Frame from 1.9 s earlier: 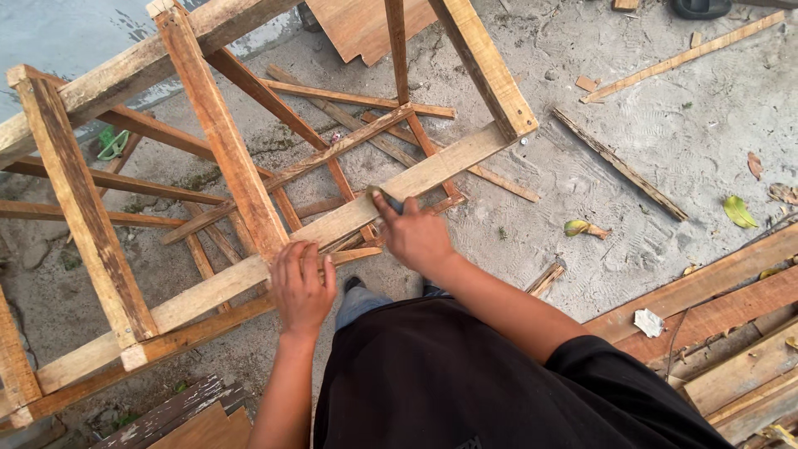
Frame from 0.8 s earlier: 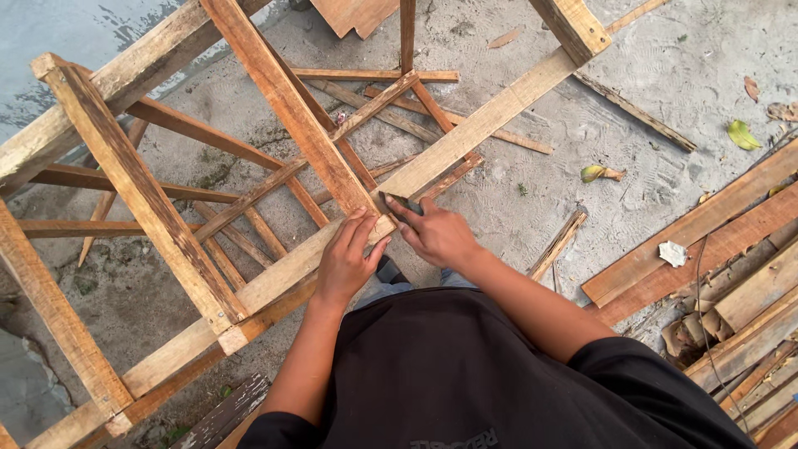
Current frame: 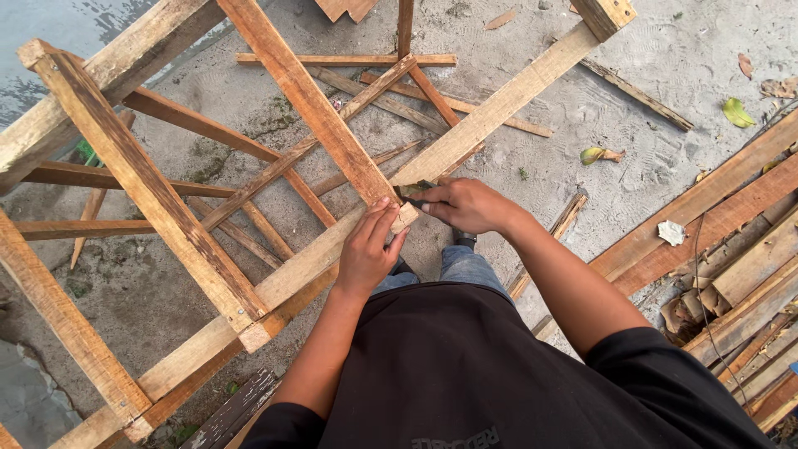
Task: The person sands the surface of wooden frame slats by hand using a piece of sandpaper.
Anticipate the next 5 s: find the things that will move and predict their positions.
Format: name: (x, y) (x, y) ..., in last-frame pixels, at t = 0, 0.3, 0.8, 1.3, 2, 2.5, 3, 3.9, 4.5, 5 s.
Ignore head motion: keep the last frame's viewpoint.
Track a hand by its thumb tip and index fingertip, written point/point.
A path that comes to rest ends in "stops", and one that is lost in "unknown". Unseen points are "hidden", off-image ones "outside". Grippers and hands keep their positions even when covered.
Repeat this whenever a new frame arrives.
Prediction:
folded dark sandpaper: (414, 192) (412, 190) (409, 181) (415, 189) (415, 193) (419, 183) (428, 182) (466, 154) (598, 51) (580, 56)
left hand: (405, 230)/(396, 207) (406, 231)/(397, 207) (406, 230)/(397, 205) (407, 230)/(398, 206) (405, 230)/(396, 206) (407, 230)/(398, 207) (407, 231)/(400, 207) (429, 212)/(405, 206) (416, 198)/(409, 201) (415, 197)/(414, 197)
right hand: (417, 213)/(404, 201) (417, 208)/(401, 192) (420, 201)/(405, 181) (422, 206)/(409, 189) (423, 213)/(412, 199) (435, 202)/(421, 180) (446, 201)/(430, 182) (486, 167)/(467, 143) (577, 85)/(571, 61) (584, 87)/(570, 61)

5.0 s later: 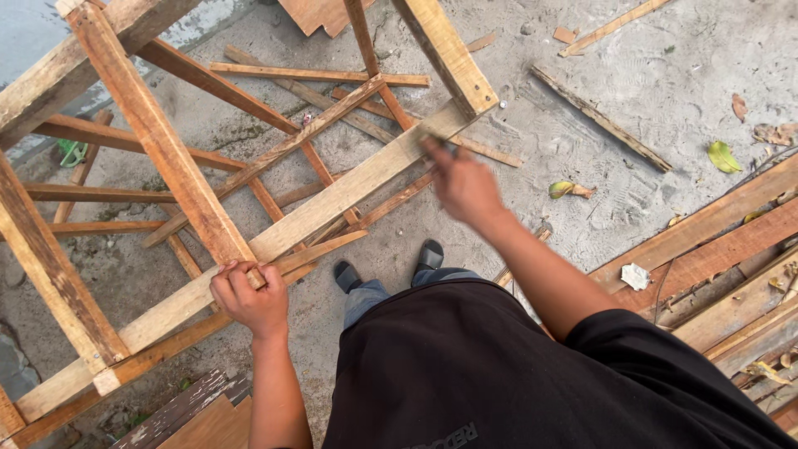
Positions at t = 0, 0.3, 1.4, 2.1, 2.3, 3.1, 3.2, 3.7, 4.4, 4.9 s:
folded dark sandpaper: (431, 137) (454, 124) (452, 113) (452, 120) (462, 131) (461, 123) (460, 134) (468, 148) (446, 13) (430, 15)
left hand: (255, 265)/(252, 266) (256, 264)/(252, 264) (251, 265)/(249, 264) (251, 265)/(251, 265) (250, 262)/(250, 263) (347, 216)/(332, 204) (403, 188)/(390, 154) (426, 170)/(420, 135) (420, 150)/(417, 125) (413, 131)/(402, 114)
right hand: (433, 169)/(424, 140) (449, 156)/(443, 129) (448, 155)/(456, 105) (444, 153)/(457, 104) (445, 160)/(456, 112) (447, 168)/(456, 116) (449, 171)/(457, 117) (463, 168)/(465, 118) (458, 52)/(439, 36) (451, 31)/(427, 19)

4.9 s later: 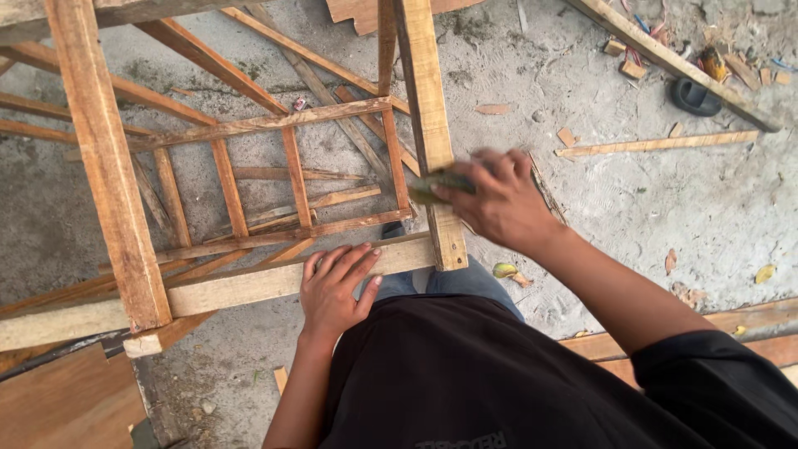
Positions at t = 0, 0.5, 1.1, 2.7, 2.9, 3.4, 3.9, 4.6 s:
folded dark sandpaper: (439, 187) (435, 215) (433, 228) (423, 165) (439, 211) (426, 170) (416, 105) (430, 140)
left hand: (380, 275)/(376, 253) (389, 253)/(366, 234) (395, 243)/(370, 229) (410, 246)/(385, 236) stops
right hand: (452, 211)/(434, 192) (448, 197)/(423, 198) (455, 225)/(440, 226) (444, 177)/(431, 181) (449, 187)/(430, 191) (445, 174)/(430, 178) (435, 140)/(420, 142) (451, 177)/(440, 176)

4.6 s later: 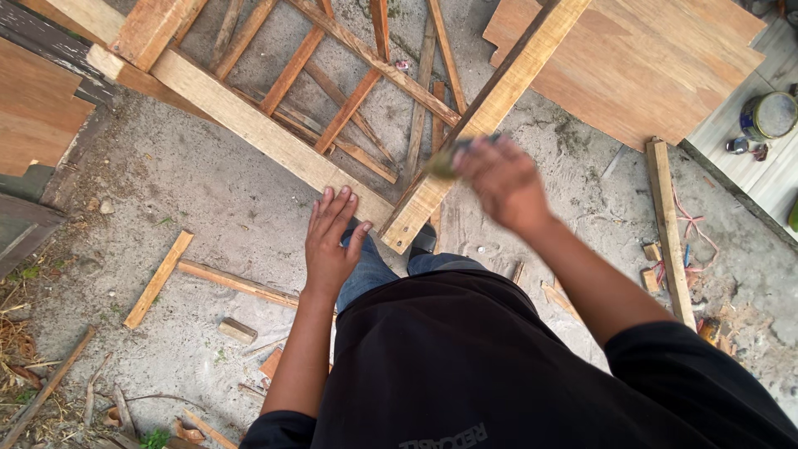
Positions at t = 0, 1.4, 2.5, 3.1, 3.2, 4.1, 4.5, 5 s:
folded dark sandpaper: (455, 155) (442, 125) (423, 149) (448, 116) (401, 184) (452, 105) (479, 67) (469, 74)
right hand: (444, 197)/(437, 188) (433, 165)/(415, 161) (432, 161)/(417, 158) (440, 157)/(422, 156) (423, 180)/(399, 185) (445, 150)/(420, 149) (466, 113)/(440, 110) (467, 109)/(449, 111)

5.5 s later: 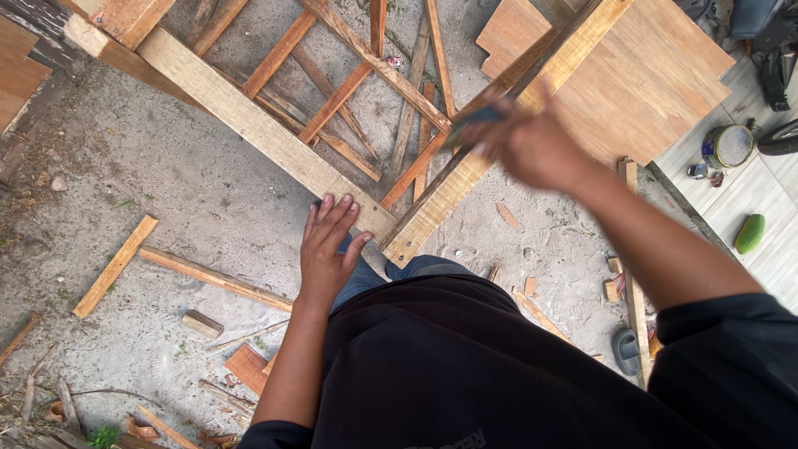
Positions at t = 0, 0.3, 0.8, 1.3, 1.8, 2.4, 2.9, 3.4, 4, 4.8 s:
folded dark sandpaper: (471, 125) (517, 77) (529, 74) (504, 96) (488, 131) (440, 209) (475, 150) (530, 105) (462, 170) (544, 90)
right hand: (483, 145)/(463, 141) (496, 123)/(475, 115) (511, 115)/(491, 109) (497, 126)/(477, 120) (503, 145)/(482, 133) (461, 200)/(431, 190) (486, 177)/(453, 161) (508, 148)/(476, 128) (476, 178)/(463, 168) (513, 132)/(499, 131)

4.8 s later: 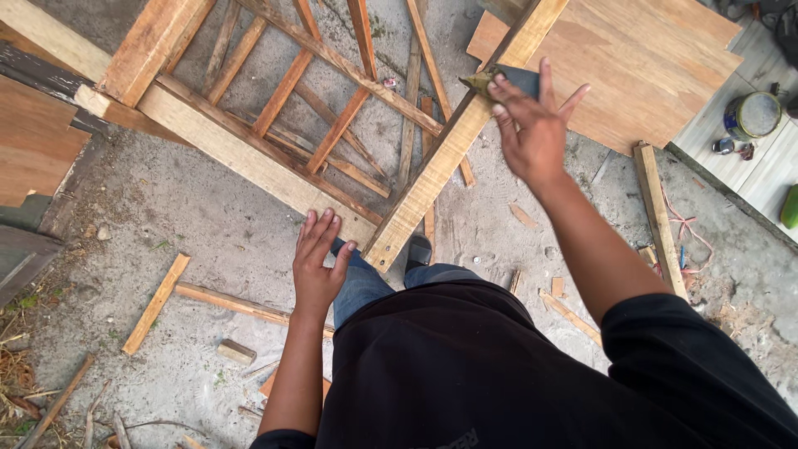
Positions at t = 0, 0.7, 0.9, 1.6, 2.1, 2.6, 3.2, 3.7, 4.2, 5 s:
folded dark sandpaper: (503, 82) (405, 227) (520, 69) (396, 220) (395, 226) (406, 188) (376, 225) (356, 258) (384, 209) (360, 254)
left hand: (353, 241)/(341, 217) (355, 241)/(342, 216) (352, 241)/(339, 217) (354, 237)/(342, 211) (332, 244)/(342, 218) (317, 253)/(335, 223) stops
right hand: (480, 127)/(468, 127) (424, 229)/(409, 212) (500, 103)/(480, 100) (423, 221)/(407, 214) (410, 234)/(393, 227) (393, 224)/(380, 219) (374, 264)/(369, 260) (358, 272)/(348, 266) (363, 250)/(361, 239) (370, 267)/(355, 257)

